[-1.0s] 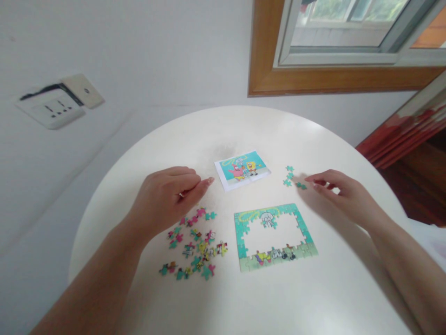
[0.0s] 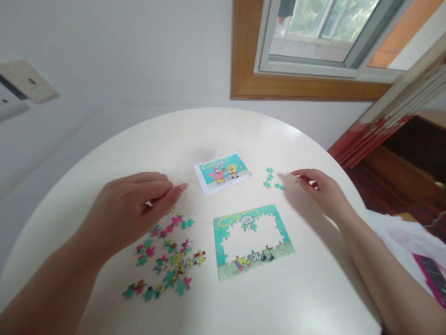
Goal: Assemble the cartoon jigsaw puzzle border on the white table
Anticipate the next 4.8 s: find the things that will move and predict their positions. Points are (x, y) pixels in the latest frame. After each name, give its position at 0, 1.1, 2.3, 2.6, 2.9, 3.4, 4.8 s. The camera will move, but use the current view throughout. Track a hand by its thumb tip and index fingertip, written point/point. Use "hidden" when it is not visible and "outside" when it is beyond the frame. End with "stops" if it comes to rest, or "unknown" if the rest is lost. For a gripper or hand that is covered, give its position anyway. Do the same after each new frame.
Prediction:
teal jigsaw piece: (269, 170) (269, 170) (273, 169) (273, 168) (274, 169) (274, 168) (270, 210)
left hand: (181, 190)/(157, 211) (185, 191)/(161, 212) (190, 193)/(167, 215) (192, 194)/(169, 216) (192, 194)/(171, 215) (192, 194)/(171, 215) (204, 206)/(183, 224)
right hand: (301, 181)/(293, 177) (285, 180)/(274, 176) (273, 170)/(271, 168) (274, 170)/(274, 169) (273, 171)/(274, 169) (274, 170)/(277, 168) (271, 215)/(272, 216)

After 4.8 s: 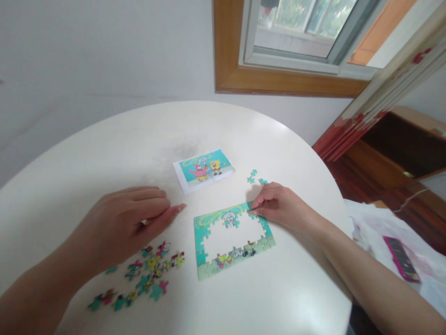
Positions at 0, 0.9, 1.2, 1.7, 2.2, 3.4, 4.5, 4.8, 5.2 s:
teal jigsaw piece: (250, 207) (259, 212) (254, 213) stops
left hand: (176, 207)/(153, 228) (184, 211)/(160, 231) (185, 211)/(161, 230) (225, 244)/(242, 225) (242, 250)/(254, 224) (242, 241)/(253, 220) (219, 215)/(235, 205) (212, 217)/(227, 208) (213, 217)/(228, 208)
right hand: (252, 211)/(253, 212) (269, 216)/(260, 220) (268, 218)/(254, 218) (261, 215)/(256, 211) (260, 214)/(257, 212) (270, 215)/(261, 218) (279, 185)/(269, 185) (275, 184)/(267, 182) (269, 185)/(263, 180)

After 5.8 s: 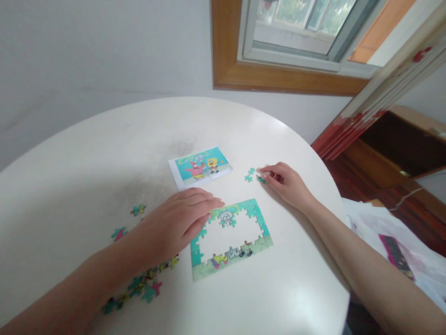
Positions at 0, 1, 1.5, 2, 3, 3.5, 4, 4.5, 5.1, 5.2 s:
left hand: (208, 215)/(223, 206) (157, 214)/(166, 211) unknown
right hand: (266, 176)/(259, 172) (266, 177)/(260, 172) (267, 177)/(261, 173) (263, 183)/(258, 177) (255, 186)/(251, 181) (257, 185)/(254, 184) (261, 186)/(257, 184) (222, 217)/(214, 222) (173, 226)/(167, 226) (173, 224)/(167, 225)

